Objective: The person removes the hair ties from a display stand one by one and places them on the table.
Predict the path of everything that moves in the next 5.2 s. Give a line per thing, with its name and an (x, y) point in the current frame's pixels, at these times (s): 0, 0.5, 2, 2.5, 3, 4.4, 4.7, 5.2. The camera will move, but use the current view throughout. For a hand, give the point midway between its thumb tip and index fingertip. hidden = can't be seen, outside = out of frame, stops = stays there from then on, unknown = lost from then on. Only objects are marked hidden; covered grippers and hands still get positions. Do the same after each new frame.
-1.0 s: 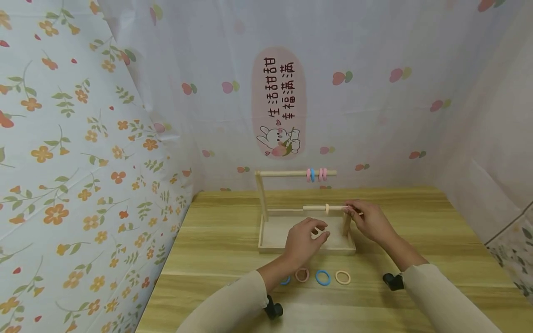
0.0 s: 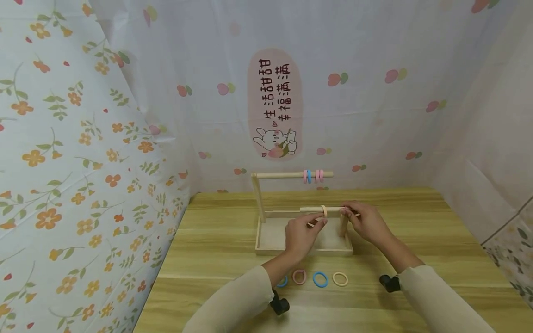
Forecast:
peach hair tie: (325, 211) (325, 211) (306, 211) (294, 219) (316, 244) (359, 280) (361, 284) (361, 284)
left hand: (330, 218) (330, 216) (309, 216) (299, 225) (319, 251) (357, 286) (360, 288) (361, 289)

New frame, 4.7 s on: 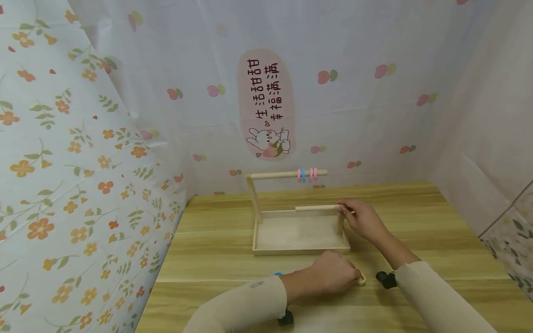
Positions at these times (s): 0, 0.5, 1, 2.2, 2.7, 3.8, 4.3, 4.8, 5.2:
left hand: (359, 282) (361, 283) (353, 273) (334, 238) (307, 219) (249, 177) (251, 173) stops
right hand: (341, 207) (340, 207) (340, 207) (341, 207) (339, 207) (340, 207) (339, 207) (340, 207) (337, 197)

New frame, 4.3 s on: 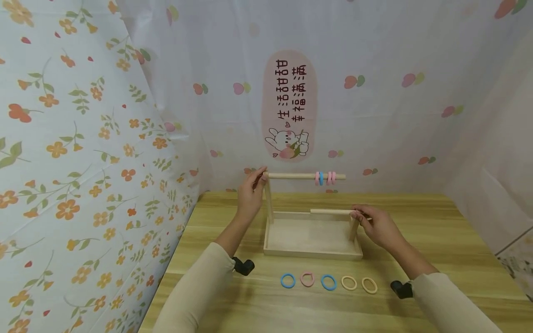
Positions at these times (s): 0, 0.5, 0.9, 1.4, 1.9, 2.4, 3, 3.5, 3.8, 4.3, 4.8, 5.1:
pink hair tie: (334, 178) (334, 178) (334, 178) (334, 178) (335, 178) (339, 178) (350, 177) (363, 186) (370, 197) (349, 233) (321, 258) (310, 272)
right hand: (356, 213) (356, 212) (354, 202) (346, 184) (338, 180) (342, 178) (354, 178) (371, 188) (377, 201) (353, 233) (328, 267) (316, 284)

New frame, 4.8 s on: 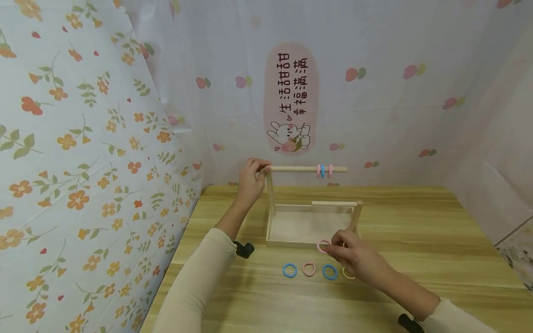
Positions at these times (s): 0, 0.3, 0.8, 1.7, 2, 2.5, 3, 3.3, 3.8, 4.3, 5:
pink hair tie: (323, 246) (312, 260) (293, 288) (287, 293) stops
right hand: (330, 255) (318, 271) (299, 293) (292, 299) (294, 295) (312, 252) (329, 218) (336, 204) (337, 188) (333, 178) (335, 176)

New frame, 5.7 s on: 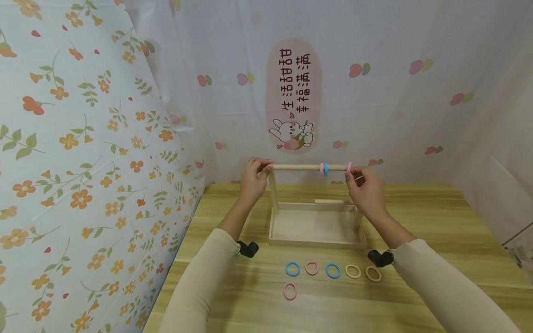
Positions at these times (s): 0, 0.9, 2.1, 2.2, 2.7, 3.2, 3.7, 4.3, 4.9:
pink hair tie: (349, 168) (356, 186) (317, 247) (315, 254) (311, 282) (311, 288) stops
right hand: (351, 174) (358, 192) (322, 255) (323, 262) (319, 284) (318, 294) (321, 297) (322, 266) (332, 208)

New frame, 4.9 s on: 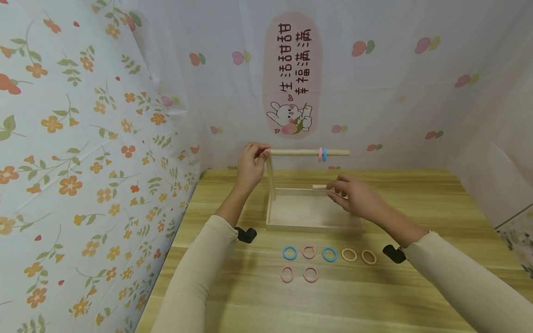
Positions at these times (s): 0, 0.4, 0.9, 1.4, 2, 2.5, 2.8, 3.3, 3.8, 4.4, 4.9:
blue hair tie: (324, 154) (324, 154) (325, 155) (325, 154) (336, 154) (343, 155) (349, 155) (358, 158) (354, 171) (343, 192) (335, 218)
right hand: (331, 195) (330, 174) (330, 163) (329, 160) (339, 161) (348, 162) (354, 162) (364, 166) (362, 179) (351, 198) (343, 225)

